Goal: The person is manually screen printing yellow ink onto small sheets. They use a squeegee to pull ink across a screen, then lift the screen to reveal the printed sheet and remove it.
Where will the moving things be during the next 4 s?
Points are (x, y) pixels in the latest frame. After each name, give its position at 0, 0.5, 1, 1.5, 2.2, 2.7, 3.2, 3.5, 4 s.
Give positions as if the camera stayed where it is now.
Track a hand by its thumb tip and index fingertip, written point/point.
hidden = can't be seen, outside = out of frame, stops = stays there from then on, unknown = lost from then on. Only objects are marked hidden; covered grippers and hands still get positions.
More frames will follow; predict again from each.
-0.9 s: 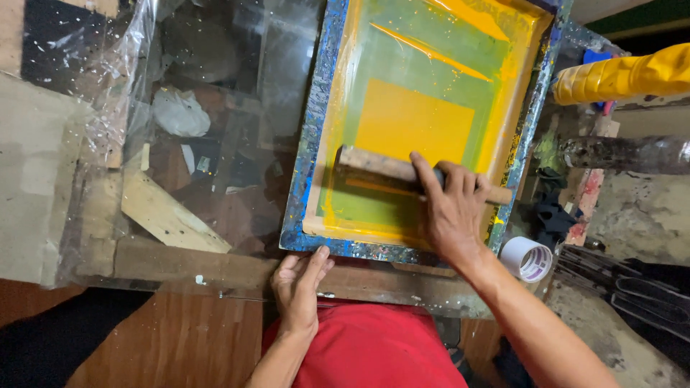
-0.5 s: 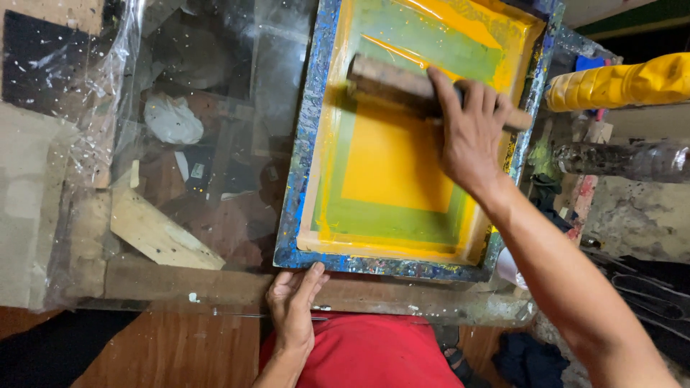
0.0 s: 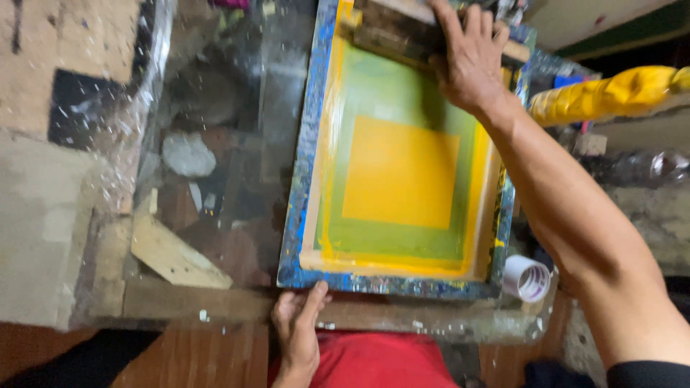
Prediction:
wooden squeegee: (433, 34) outside outside stops
blue-framed printing screen: (403, 145) (412, 146) (445, 153) (540, 218) (634, 266) (634, 277) (569, 242) (532, 255) (438, 185)
clear plastic sheet with yellow printed square: hidden hidden hidden (396, 217) (411, 212) (407, 209) (243, 269) (216, 345) hidden
left hand: (323, 284)/(319, 290) (325, 290)/(319, 282) (350, 331)/(330, 322) (342, 287)/(312, 257) (383, 263)/(351, 247) (356, 259)/(346, 248) (193, 361)/(146, 359) (344, 371)/(289, 328) (393, 324)/(348, 284)
right hand: (435, 61)/(437, 2) (447, 35)/outside (518, 281)/(523, 227) (687, 335)/outside outside outside (671, 274)/outside (580, 321)/(593, 267) (551, 328)/(582, 310)

